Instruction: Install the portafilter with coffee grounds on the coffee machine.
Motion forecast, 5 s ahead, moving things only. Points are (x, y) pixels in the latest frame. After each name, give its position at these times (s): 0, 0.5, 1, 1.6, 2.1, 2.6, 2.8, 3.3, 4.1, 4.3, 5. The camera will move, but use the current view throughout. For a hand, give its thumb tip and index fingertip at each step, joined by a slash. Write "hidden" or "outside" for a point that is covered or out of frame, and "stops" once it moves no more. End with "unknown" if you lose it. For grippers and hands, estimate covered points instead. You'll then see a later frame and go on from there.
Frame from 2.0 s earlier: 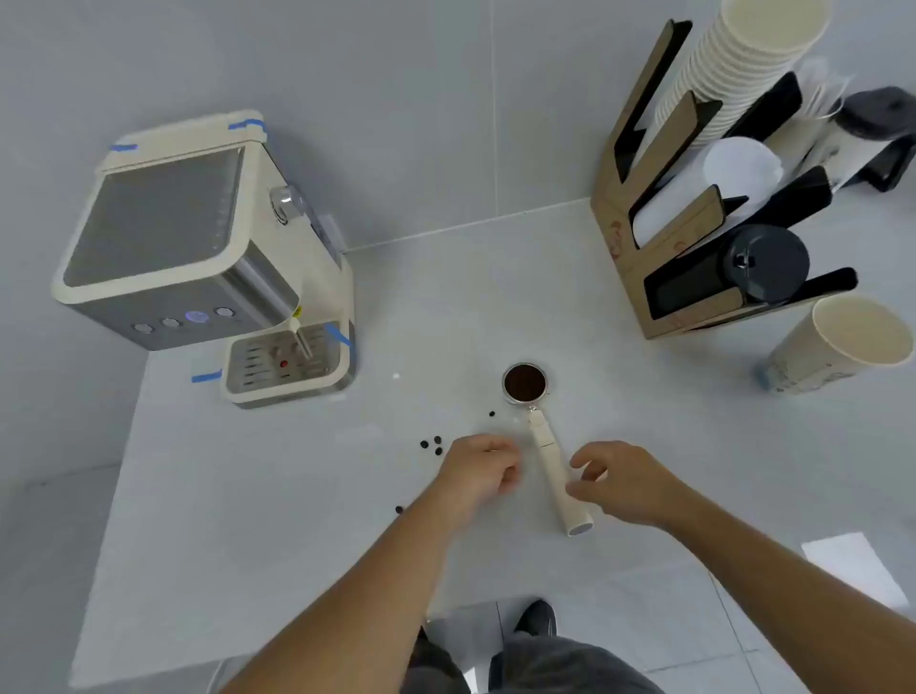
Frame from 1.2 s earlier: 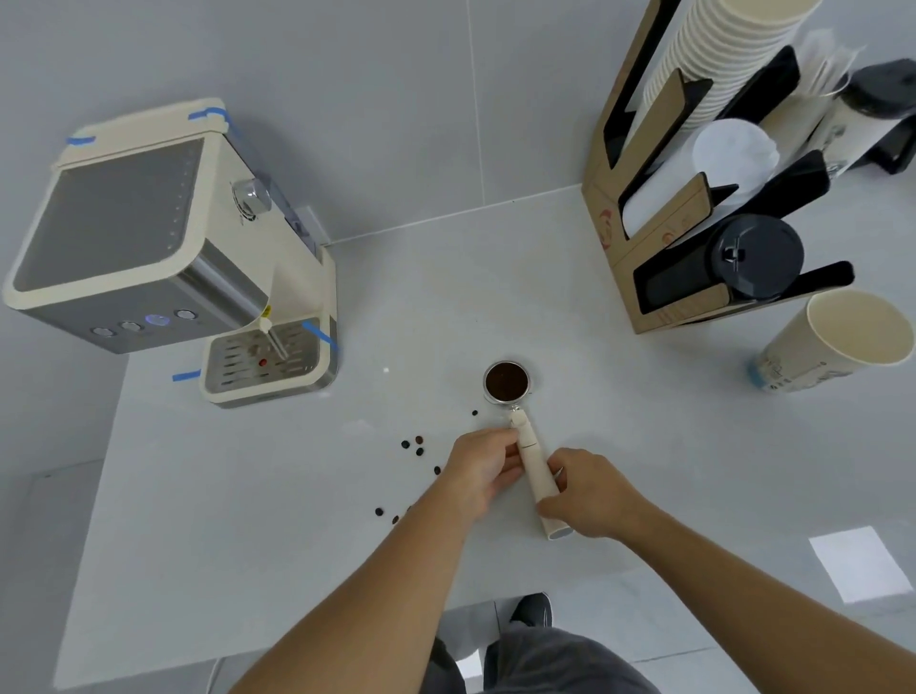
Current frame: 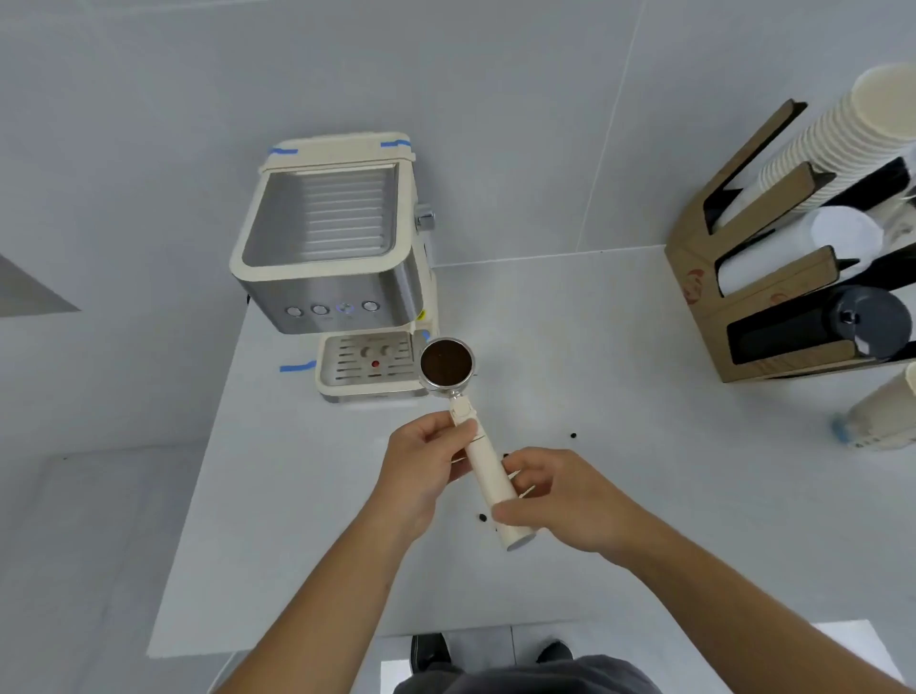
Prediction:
cream-handled portafilter: (474, 439) (374, 459) (350, 460) (353, 397) (346, 386) (333, 384) (331, 383) (318, 375) (281, 356) stops
left hand: (474, 424)/(480, 422) (375, 440)/(381, 435) (286, 429)/(289, 422) (318, 233)/(324, 189) (363, 241)/(376, 195) (364, 242)/(378, 198) (364, 241)/(377, 196) stops
right hand: (488, 509)/(487, 475) (382, 546)/(372, 510) (347, 533)/(347, 509) (339, 446)/(341, 423) (331, 436)/(329, 416) (309, 430)/(313, 400) (302, 428)/(310, 391) (280, 411)/(297, 376) (233, 365)/(272, 344) stops

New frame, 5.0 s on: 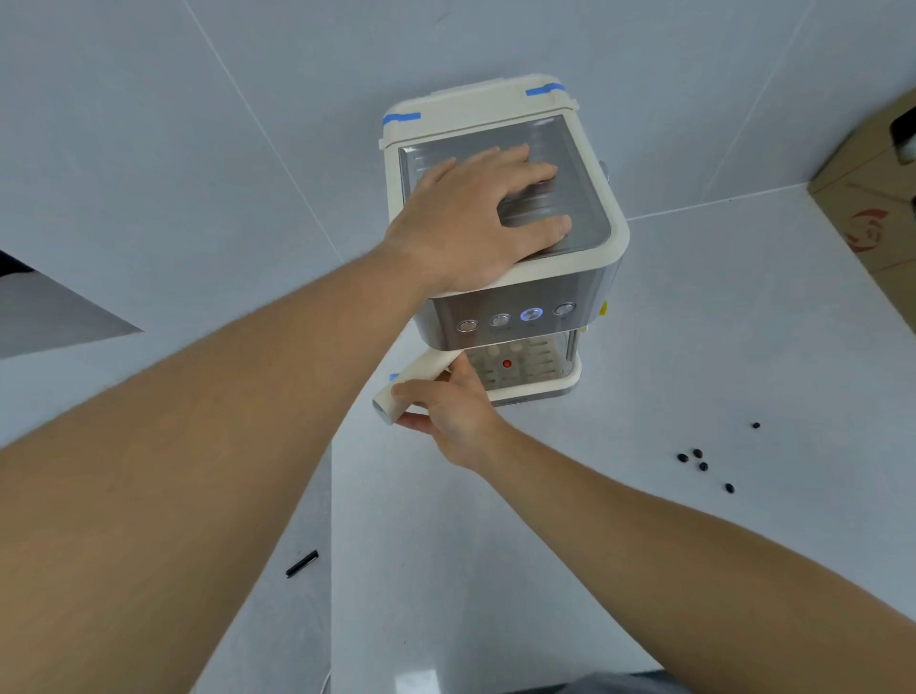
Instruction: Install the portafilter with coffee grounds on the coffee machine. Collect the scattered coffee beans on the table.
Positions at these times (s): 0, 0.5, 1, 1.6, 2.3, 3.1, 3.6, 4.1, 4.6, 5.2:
cream-handled portafilter: (425, 373) (478, 386) (522, 382) (522, 384) (521, 394) stops
left hand: (565, 216)/(554, 160) (566, 217)/(555, 160) (556, 218)/(551, 163) (559, 218)/(554, 161) (548, 210)/(517, 219) (681, 477)/(696, 474) (641, 557)/(647, 556) (632, 567)/(641, 569) (626, 552)/(642, 556) (626, 553)/(647, 557)
right hand: (386, 398)/(409, 357) (447, 405)/(455, 380) (508, 419)/(494, 396) (499, 417)/(493, 394) (653, 376)/(632, 374) (815, 427)/(790, 428) (747, 510)/(727, 501) (717, 545)/(679, 522) (692, 535)/(679, 538) (711, 522)/(710, 538)

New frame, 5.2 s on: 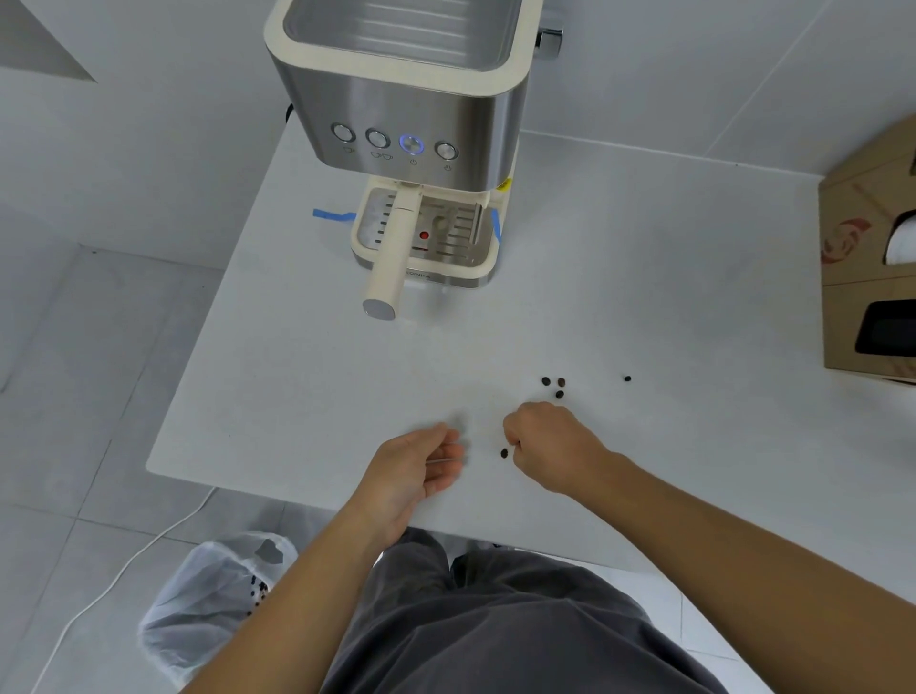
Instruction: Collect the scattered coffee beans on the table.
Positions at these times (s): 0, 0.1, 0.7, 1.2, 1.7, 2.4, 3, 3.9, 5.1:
small bunch of coffee beans: hidden hidden hidden hidden (498, 436) (488, 434) (478, 434) (472, 429) (455, 432)
single coffee bean: (627, 379) (627, 379) (627, 379) (627, 379) (627, 379) (627, 379) hidden hidden (462, 456)
left hand: (443, 429)/(462, 441) (444, 428)/(462, 442) (441, 431)/(460, 443) (434, 422)/(458, 435) (463, 409)/(505, 426) (480, 403)/(523, 428) (476, 401)/(508, 428) (463, 396)/(499, 420) (446, 398)/(484, 425)
right hand: (542, 442)/(532, 452) (540, 442)/(529, 452) (550, 444)/(535, 458) (536, 442)/(527, 445) (510, 445)/(497, 434) (508, 436)/(482, 421) (626, 389)/(614, 376) (636, 389)/(624, 388) (524, 427)/(510, 421)

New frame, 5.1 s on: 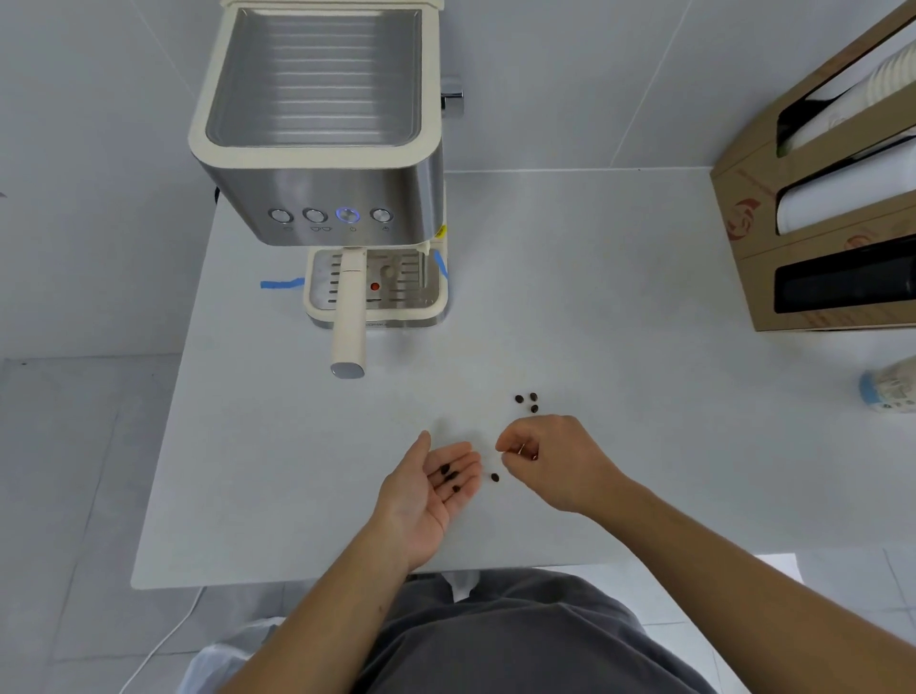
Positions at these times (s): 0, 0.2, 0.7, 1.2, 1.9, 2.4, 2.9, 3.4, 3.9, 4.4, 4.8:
small bunch of coffee beans: (445, 471) (436, 476) (425, 487) (452, 473) (470, 473) (463, 484) (461, 487) (460, 485) (454, 491) (451, 497) (448, 497)
single coffee bean: (457, 489) (446, 496) (434, 508) (460, 495) (480, 494) (477, 502) (476, 504) (474, 504) (469, 508) (464, 515) (462, 516)
single coffee bean: (495, 477) (495, 477) hidden hidden (483, 473) (475, 479) (474, 482) (472, 481) (468, 485) (463, 491) (461, 491)
left hand: (429, 438)/(471, 456) (421, 443)/(462, 461) (409, 455)/(451, 470) (434, 442)/(475, 460) (452, 441)/(493, 456) (441, 454)/(484, 463) (438, 458)/(480, 465) (437, 457)/(480, 464) (433, 462)/(476, 469) (427, 468)/(470, 475) (426, 469)/(468, 473)
right hand: (509, 449)/(495, 446) (510, 463)/(495, 458) (498, 469)/(496, 476) (489, 466)/(484, 469) (533, 444)/(520, 431) (556, 429)/(515, 393) (539, 407)/(522, 403) (536, 411)/(524, 410) (542, 409)/(534, 425) (555, 411)/(542, 421) (554, 415)/(540, 421)

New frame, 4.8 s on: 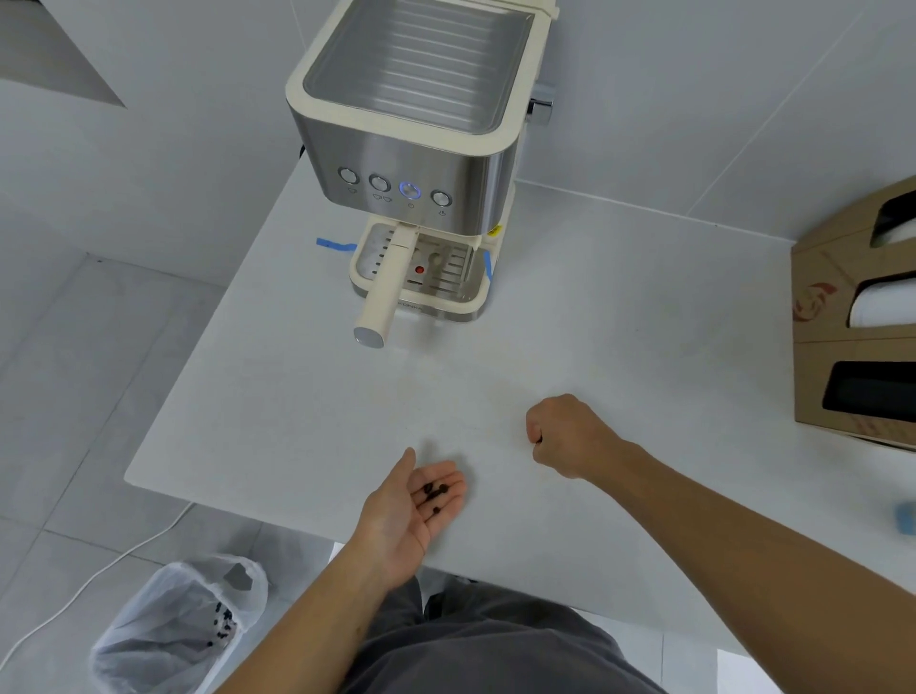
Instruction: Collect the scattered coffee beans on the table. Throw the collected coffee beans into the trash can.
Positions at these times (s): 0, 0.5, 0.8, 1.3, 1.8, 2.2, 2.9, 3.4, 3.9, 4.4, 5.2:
small bunch of coffee beans: (429, 489) (423, 485) (419, 480) (419, 475) (421, 471) (427, 470) (460, 494) (356, 550) outside outside outside
small bunch of coffee beans: hidden hidden hidden (559, 438) (559, 434) (579, 432) (601, 458) (491, 489) (252, 602) outside (57, 646)
single coffee bean: (437, 511) (430, 507) (426, 500) (424, 496) (426, 493) (432, 491) (466, 516) (367, 572) outside outside outside
single coffee bean: (444, 488) (438, 484) (434, 480) (433, 476) (435, 471) (441, 471) (473, 494) (371, 545) outside outside outside
left hand: (416, 455)/(455, 472) (410, 450)/(450, 470) (407, 444)/(448, 466) (408, 440)/(446, 463) (411, 436)/(447, 459) (418, 434)/(454, 458) (449, 455)/(486, 478) (332, 515)/(383, 523) outside/(153, 678) outside outside
right hand: (557, 443)/(541, 445) (556, 448)/(546, 455) (559, 451)/(554, 447) (563, 451)/(550, 456) (567, 444)/(552, 451) (584, 451)/(573, 451) (592, 471)/(580, 468) (489, 503)/(475, 503) (261, 614)/(251, 613) outside (68, 652)/(68, 658)

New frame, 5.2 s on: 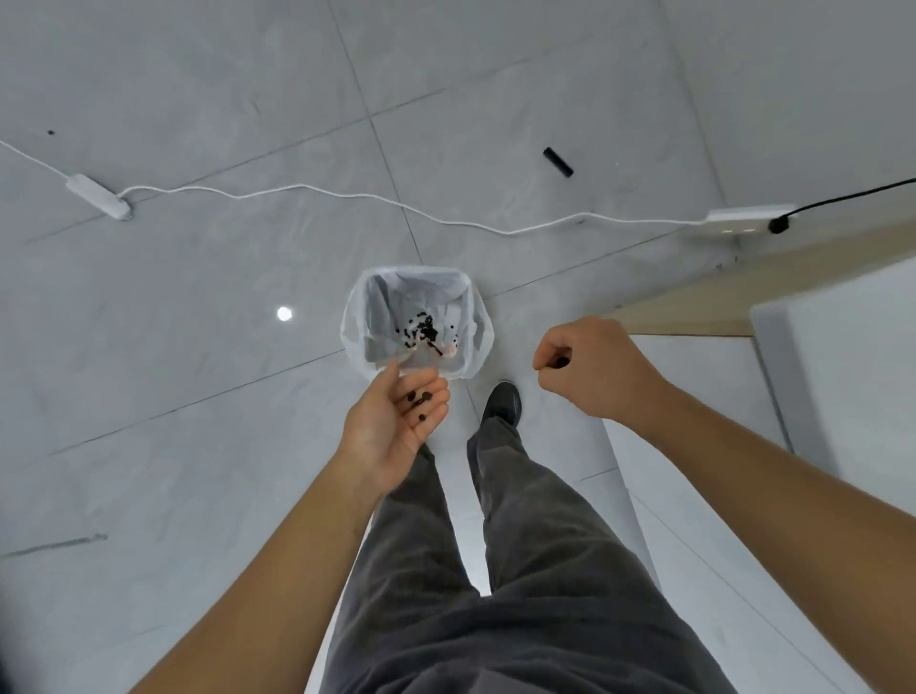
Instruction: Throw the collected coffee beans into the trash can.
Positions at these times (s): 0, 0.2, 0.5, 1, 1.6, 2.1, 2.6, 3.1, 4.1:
small bunch of coffee beans: (414, 398) (406, 404) (381, 396) (388, 366) (396, 351) (403, 340) (405, 338) (407, 341) hidden
small bunch of coffee beans: (560, 362) (523, 371) (475, 372) (459, 359) hidden hidden hidden (434, 337) hidden
single coffee bean: (422, 418) (413, 422) (386, 412) (391, 378) (399, 361) (406, 349) hidden hidden hidden
single coffee bean: (426, 396) (419, 403) (391, 396) (395, 366) (402, 351) (409, 339) hidden hidden hidden
left hand: (399, 366)/(439, 378) (395, 379)/(430, 388) (375, 372)/(402, 383) (385, 348)/(405, 356) (392, 336)/(409, 342) (398, 326)/(415, 331) (398, 324)/(414, 330) (401, 328)/(413, 336) (396, 320)/(409, 332)
right hand: (547, 368)/(535, 367) (515, 376)/(504, 377) (464, 377)/(455, 375) (451, 365)/(443, 365) (442, 349)/(434, 349) (428, 332)/(423, 330) (426, 332)/(425, 326) (433, 334)/(431, 332) (431, 326)/(432, 329)

